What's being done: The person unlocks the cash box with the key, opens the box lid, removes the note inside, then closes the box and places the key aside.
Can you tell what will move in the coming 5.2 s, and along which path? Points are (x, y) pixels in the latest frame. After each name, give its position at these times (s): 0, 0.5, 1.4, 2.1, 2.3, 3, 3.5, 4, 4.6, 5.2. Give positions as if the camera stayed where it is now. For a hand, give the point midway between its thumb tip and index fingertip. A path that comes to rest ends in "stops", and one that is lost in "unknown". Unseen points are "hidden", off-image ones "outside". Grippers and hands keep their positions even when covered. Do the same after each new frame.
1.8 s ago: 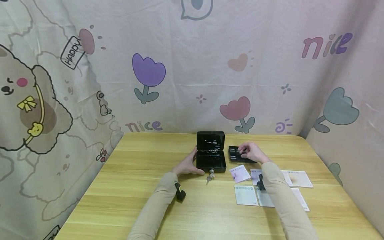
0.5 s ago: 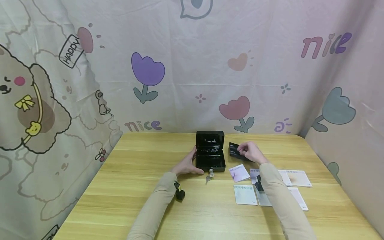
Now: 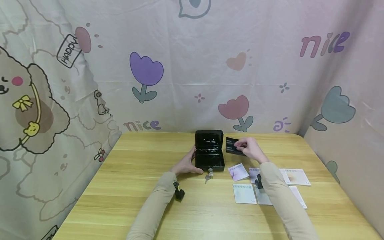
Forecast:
black coin tray: (238, 147) (235, 149) (214, 155) (208, 157) stops
right hand: (233, 148) (230, 152) (211, 156) (203, 157) (203, 158) (203, 160) (201, 156) (212, 140) (227, 135) (225, 136)

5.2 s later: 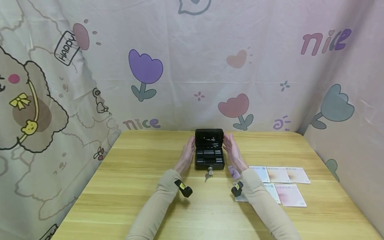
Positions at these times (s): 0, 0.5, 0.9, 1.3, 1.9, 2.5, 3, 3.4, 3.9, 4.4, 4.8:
left hand: (189, 137) (188, 139) (187, 144) (188, 151) (190, 154) (194, 150) (197, 153) (195, 154) stops
right hand: (225, 134) (223, 138) (221, 147) (220, 156) (222, 159) (221, 158) (221, 158) (220, 159) (213, 170) (208, 172) (207, 173)

